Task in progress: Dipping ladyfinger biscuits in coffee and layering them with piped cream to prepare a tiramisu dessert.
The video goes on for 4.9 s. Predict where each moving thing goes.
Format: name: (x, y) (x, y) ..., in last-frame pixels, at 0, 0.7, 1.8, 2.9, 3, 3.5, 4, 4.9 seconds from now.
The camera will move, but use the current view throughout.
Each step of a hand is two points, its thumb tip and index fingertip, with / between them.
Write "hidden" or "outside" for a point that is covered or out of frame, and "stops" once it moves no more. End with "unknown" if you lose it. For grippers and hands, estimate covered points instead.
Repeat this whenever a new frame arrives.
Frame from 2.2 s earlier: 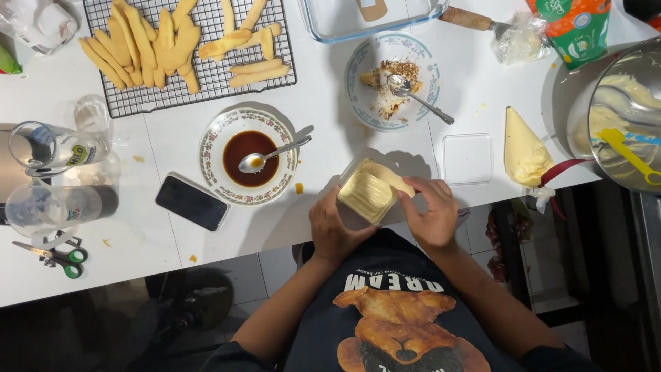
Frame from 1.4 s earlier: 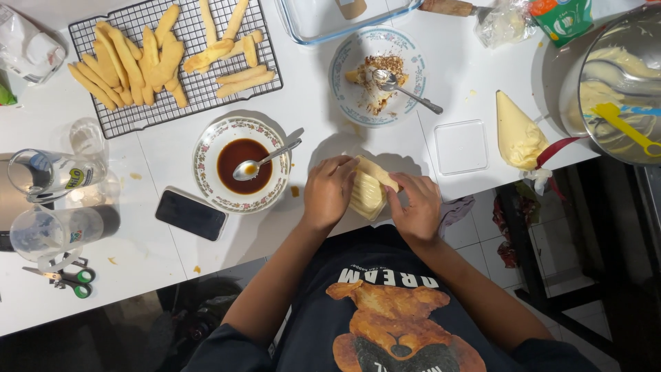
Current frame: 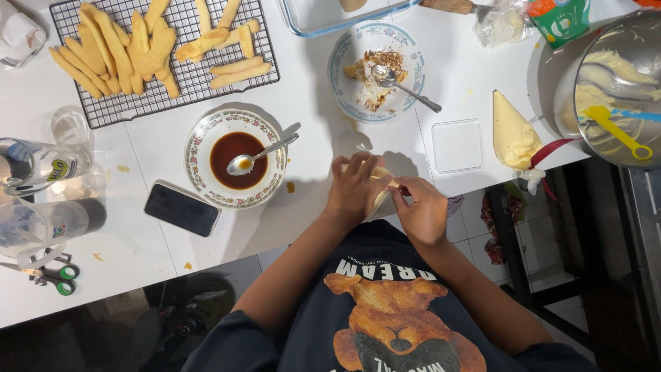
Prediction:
ladyfinger biscuit: (241, 75) (241, 75) (241, 75) (297, 57) (339, 88) (346, 214) (358, 206) (367, 181)
left hand: (383, 185)/(387, 181) (385, 181)/(384, 183) (177, 238)/(179, 232) (44, 112)/(2, 92) (55, 82)/(12, 55) (328, 201)/(329, 186) (335, 199)/(337, 187) (344, 174)/(351, 170)
right hand: (392, 185)/(395, 180) (403, 180)/(409, 173) (222, 57)/(221, 52) (263, 39)/(266, 17) (312, 68)/(318, 49) (321, 213)/(335, 185) (367, 228)/(375, 215) (387, 199)/(386, 195)

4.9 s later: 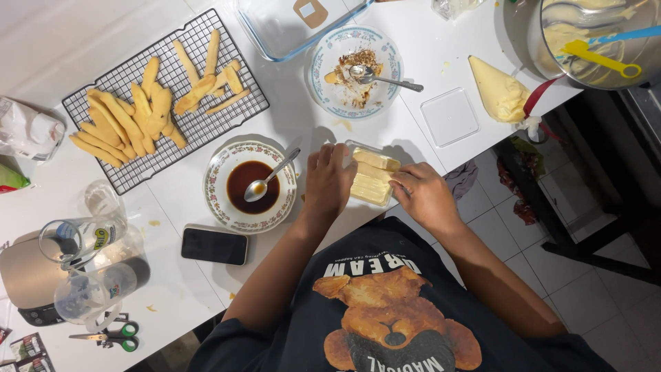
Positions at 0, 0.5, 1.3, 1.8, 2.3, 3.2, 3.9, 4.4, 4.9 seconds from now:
ladyfinger biscuit: (186, 62) (186, 62) (186, 62) (186, 62) (186, 62) (177, 52) (163, 35) (365, 183) (366, 184)
left hand: (349, 171)/(354, 166) (355, 172)/(357, 170) (385, 181)/(389, 179) (379, 182)/(388, 180) (360, 182)/(372, 168) (136, 330)/(125, 323) (141, 288)/(134, 279) (306, 214)/(305, 203) (350, 190)/(353, 181)
right hand: (394, 182)/(392, 178) (396, 185)/(393, 179) (398, 184)/(395, 180) (404, 179)/(406, 172) (401, 177)/(406, 168) (169, 72)/(181, 57) (167, 69)/(158, 48) (373, 194)/(370, 181) (375, 188)/(374, 184)

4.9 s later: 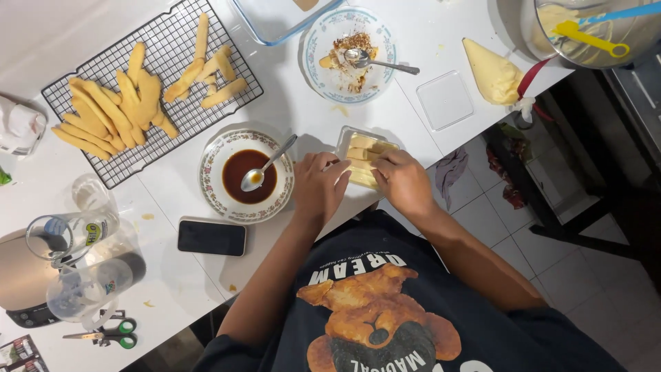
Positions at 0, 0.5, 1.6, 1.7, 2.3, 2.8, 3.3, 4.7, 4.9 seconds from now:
ladyfinger biscuit: (362, 165) (375, 170) (376, 169) (376, 168) (375, 167) hidden hidden (371, 165) (371, 165)
ladyfinger biscuit: (201, 36) (201, 36) (201, 36) (201, 36) (201, 36) (201, 36) (204, 46) (319, 84) (207, 40)
ladyfinger biscuit: (224, 93) (224, 93) (224, 93) (224, 93) (224, 93) (224, 93) (224, 93) (227, 88) (210, 98)
left hand: (347, 172)/(349, 163) (350, 173)/(356, 171) (380, 170)/(386, 169) (380, 171)/(385, 169) (363, 165)/(367, 157) (170, 268)/(159, 265) (137, 317)/(125, 316) (211, 105)/(209, 100) (196, 113)/(196, 107)
right hand: (371, 169)/(370, 165) (397, 176)/(395, 169) (393, 173)/(396, 172) (400, 171)/(403, 170) (415, 167)/(419, 163) (248, 106)/(244, 101) (201, 42)/(190, 44) (313, 96)/(308, 84) (211, 47)/(205, 37)

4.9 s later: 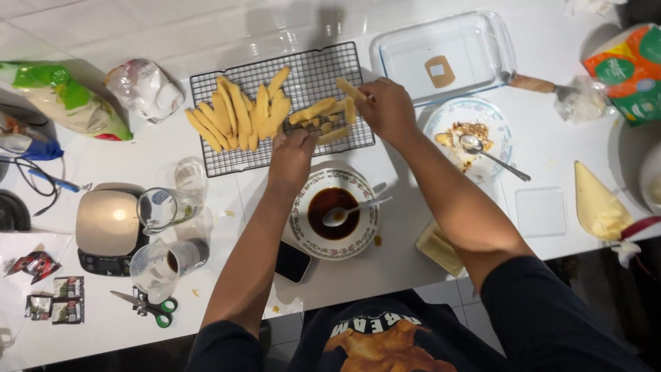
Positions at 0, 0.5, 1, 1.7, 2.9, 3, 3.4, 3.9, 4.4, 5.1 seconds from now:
ladyfinger biscuit: (351, 90) (339, 83) stops
ladyfinger biscuit: (330, 135) (360, 196) (481, 281) (485, 288) (514, 308) stops
left hand: (314, 144)/(316, 140) (350, 192)/(350, 184) (442, 251)/(452, 247) (427, 249)/(426, 252) (432, 249)/(441, 244) (442, 249)/(462, 229) (431, 249)/(440, 245) (443, 249)/(452, 237) (454, 247)/(451, 230) (378, 322)/(376, 310)
right hand: (361, 102)/(360, 93) (389, 199)/(383, 174) (481, 279)/(481, 269) (468, 273)/(464, 268) (474, 266)/(484, 255) (473, 266)/(488, 248) (477, 268)/(480, 264) (475, 265)/(479, 261) (474, 258)/(482, 249) (481, 251)/(474, 247)

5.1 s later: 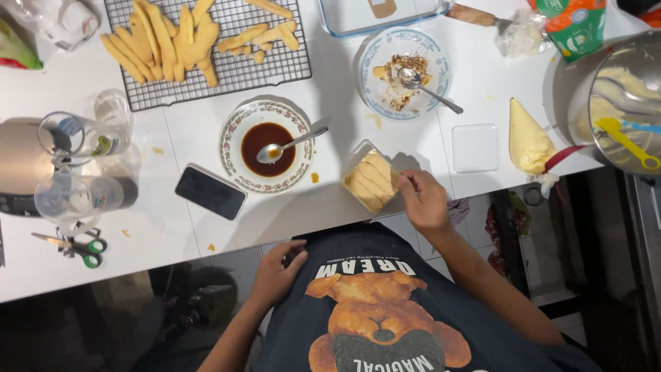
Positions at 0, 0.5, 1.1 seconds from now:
small square clear container with cream: (372, 178) (330, 195) (330, 195)
left hand: (306, 252)/(307, 242) (285, 302)/(285, 288) (245, 307)/(248, 294)
right hand: (404, 177)/(401, 176) (349, 184)/(349, 173) (295, 141)/(309, 134)

